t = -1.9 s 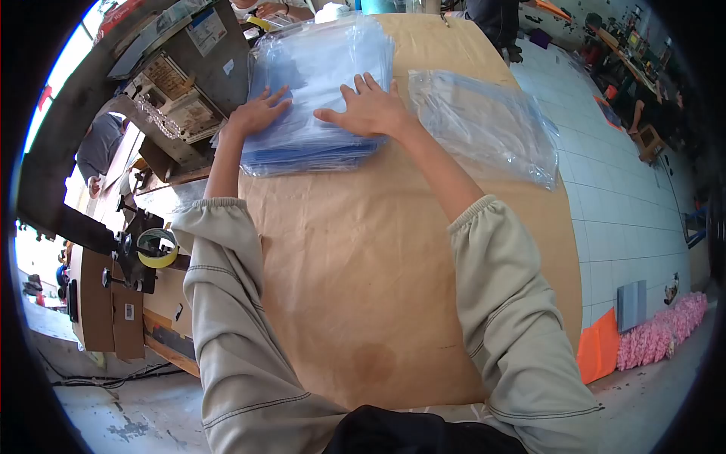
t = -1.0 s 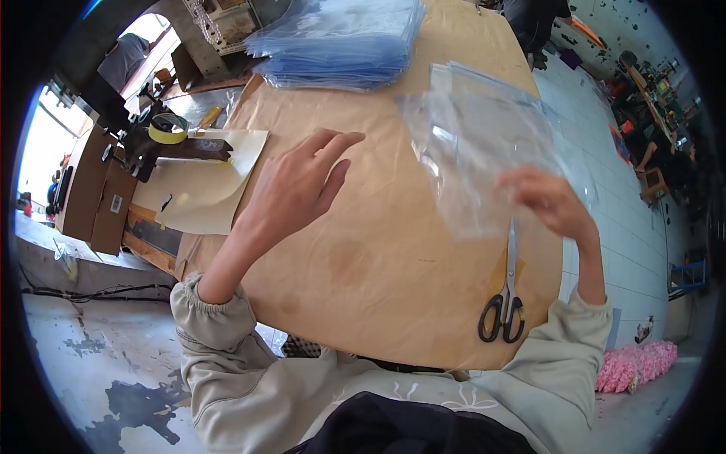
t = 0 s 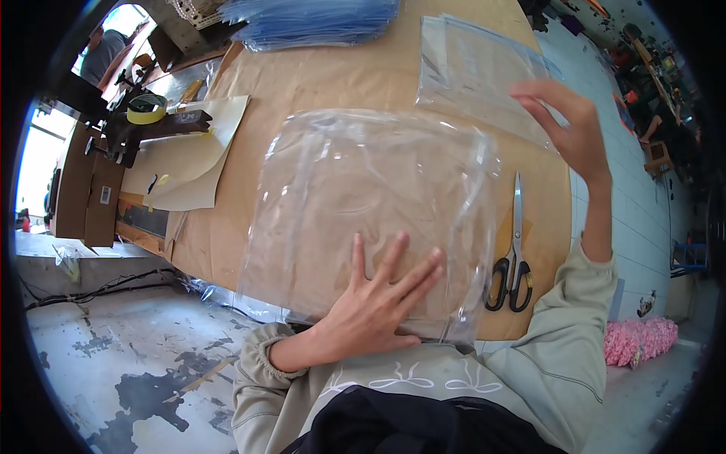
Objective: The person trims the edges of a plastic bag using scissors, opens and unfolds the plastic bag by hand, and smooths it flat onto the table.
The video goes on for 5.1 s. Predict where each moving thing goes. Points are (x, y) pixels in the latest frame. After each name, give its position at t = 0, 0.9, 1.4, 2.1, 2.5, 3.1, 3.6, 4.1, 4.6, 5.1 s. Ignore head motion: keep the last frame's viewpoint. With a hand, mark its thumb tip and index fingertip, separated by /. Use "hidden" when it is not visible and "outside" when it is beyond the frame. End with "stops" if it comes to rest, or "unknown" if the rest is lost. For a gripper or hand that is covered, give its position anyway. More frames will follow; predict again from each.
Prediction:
clear plastic bag: (372, 221) (356, 209) (362, 210) (399, 216) (392, 230) (374, 233) (373, 233) (355, 246) (123, 293) (359, 243)
left hand: (416, 337)/(434, 271) (429, 306)/(430, 268) (456, 294)/(466, 257) (503, 355)/(524, 322) (328, 330)/(286, 321) (312, 315)/(297, 322) (286, 321)/(282, 283) (228, 303)/(230, 261) (128, 433)/(60, 350) (454, 310)/(451, 258)
right hand: (526, 106)/(522, 92) (495, 300)/(492, 290) (473, 294)/(477, 283) (408, 286)/(393, 229) (408, 285)/(429, 204) (415, 280)/(422, 207) (415, 277)/(409, 216) (394, 344)/(374, 311) (384, 381)/(379, 366) (465, 286)/(459, 268)

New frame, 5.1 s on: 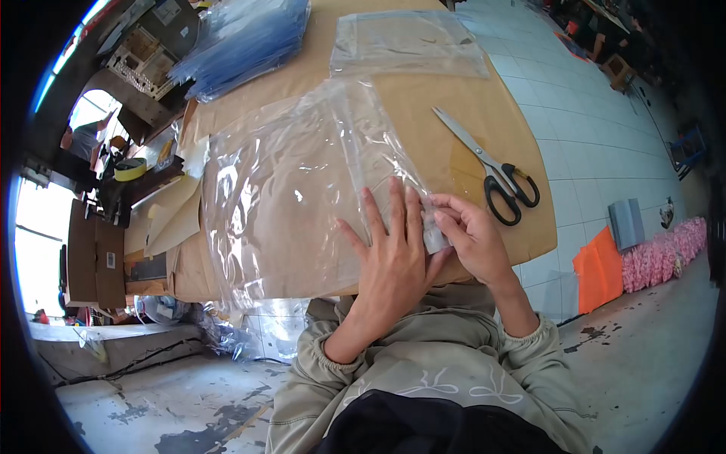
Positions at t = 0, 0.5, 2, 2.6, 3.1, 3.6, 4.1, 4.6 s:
clear plastic bag: (309, 199) (294, 215) (301, 164) (307, 165) (312, 160) (316, 169) (313, 161) (313, 157)
left hand: (440, 249)/(408, 191) (434, 268)/(398, 203) (338, 92)/(339, 91) (345, 90)/(346, 91) (350, 86)/(352, 86) (356, 92)/(359, 93) (342, 80)/(346, 82) (314, 69)/(307, 66)
right hand: (435, 215)/(426, 204) (414, 221)/(424, 224) (370, 141)/(383, 142) (362, 116)/(371, 124) (361, 103)/(368, 110) (368, 112)/(375, 111) (360, 113)/(363, 113) (365, 130)/(376, 132)

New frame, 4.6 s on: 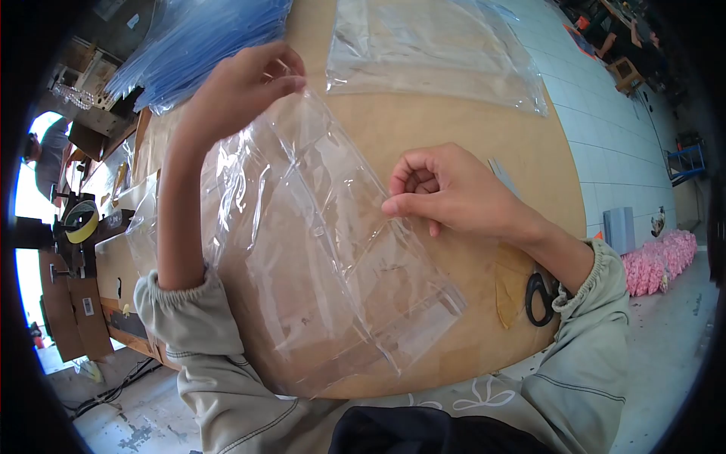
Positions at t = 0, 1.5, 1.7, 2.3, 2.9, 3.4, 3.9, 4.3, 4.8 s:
clear plastic bag: (306, 244) (299, 241) (310, 239) (317, 245) (322, 244) (323, 244) (322, 244) (323, 242) (328, 241)
black-handled scissors: (526, 255) (545, 295) (523, 366) (493, 377) (489, 376) (489, 375) (489, 375) (490, 375) (488, 368)
left hand: (301, 81)/(290, 73) (412, 333)/(448, 299) (416, 344)/(467, 324) (417, 347)/(462, 329) (412, 348)/(462, 325) stops
right hand: (387, 208)/(400, 205) (544, 342)/(558, 286) (525, 420)/(508, 381) (472, 415)/(481, 395) (471, 412)/(479, 393) (471, 411)/(480, 393) (469, 412)/(481, 393) (476, 414)/(481, 391) (470, 409)/(477, 385)

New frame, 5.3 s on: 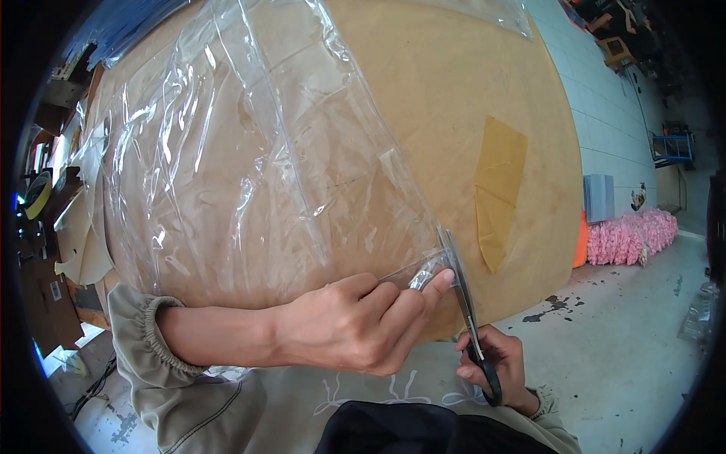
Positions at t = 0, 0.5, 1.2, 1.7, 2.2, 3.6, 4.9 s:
clear plastic bag: (259, 159) (259, 162) (234, 189) (237, 188) (234, 189) (239, 190) (255, 231)
black-handled scissors: (470, 325) (470, 322) (478, 105) (488, 112) stops
left hand: (370, 309)/(440, 276) (373, 310)/(439, 277) (380, 328)/(410, 313) (393, 333)/(403, 318) (383, 323)/(379, 330) (401, 349)/(412, 336) (353, 302)/(357, 294)
right hand: (447, 374)/(459, 345) (445, 372)/(459, 344) (519, 202)/(531, 163) (447, 321)/(448, 322) (457, 216)/(460, 200) unknown

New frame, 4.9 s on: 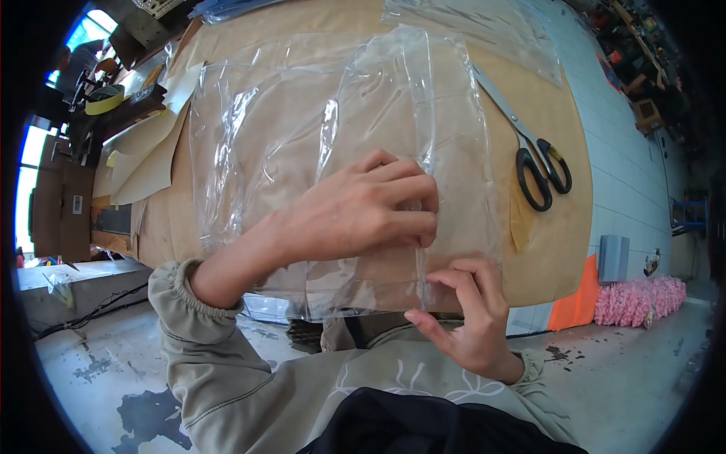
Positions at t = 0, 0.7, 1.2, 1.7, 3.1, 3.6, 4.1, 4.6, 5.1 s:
clear plastic bag: (346, 170) (338, 164) (379, 183) (458, 176) (482, 108) (430, 125) (418, 126) (421, 137) (441, 131)
left hand: (409, 247)/(416, 237) (408, 245)/(411, 230) (376, 348)/(395, 257) (353, 300)/(343, 258) (348, 281)/(348, 200) (204, 58)/(279, 43) (323, 17)/(335, 21) (323, 48)/(354, 66) (314, 33)/(358, 38)
right hand: (415, 305)/(438, 279) (427, 291)/(441, 290) (570, 237)/(560, 250) (611, 262)/(618, 256) outside (322, 20)/(313, 10) (314, 38)/(305, 25) (322, 73)/(312, 51) (307, 336)/(292, 336)

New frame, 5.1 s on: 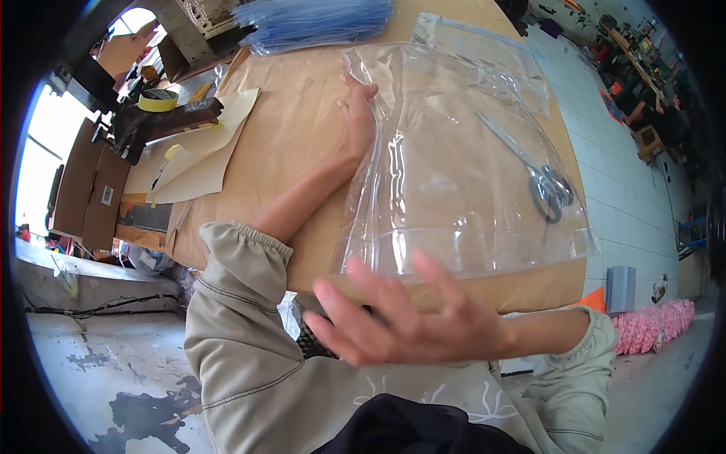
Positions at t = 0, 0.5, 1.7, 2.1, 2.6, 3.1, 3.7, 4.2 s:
clear plastic bag: (459, 165) (495, 139) (506, 134) (497, 144) (511, 131) (456, 62) (471, 62) (517, 156)
left hand: (365, 79)/(396, 86) (402, 97)/(370, 82) (424, 113)/(411, 93) (415, 127)/(405, 109) (399, 95)/(398, 89) (378, 73)/(382, 79) (403, 96)/(409, 93) (436, 175)/(441, 109)
right hand: (363, 304)/(355, 300) (536, 225)/(527, 214) (586, 239)/(579, 230) (582, 252)/(575, 235) (473, 118)/(478, 68) (463, 57)/(446, 40) (434, 103)/(423, 86) (472, 271)/(456, 280)

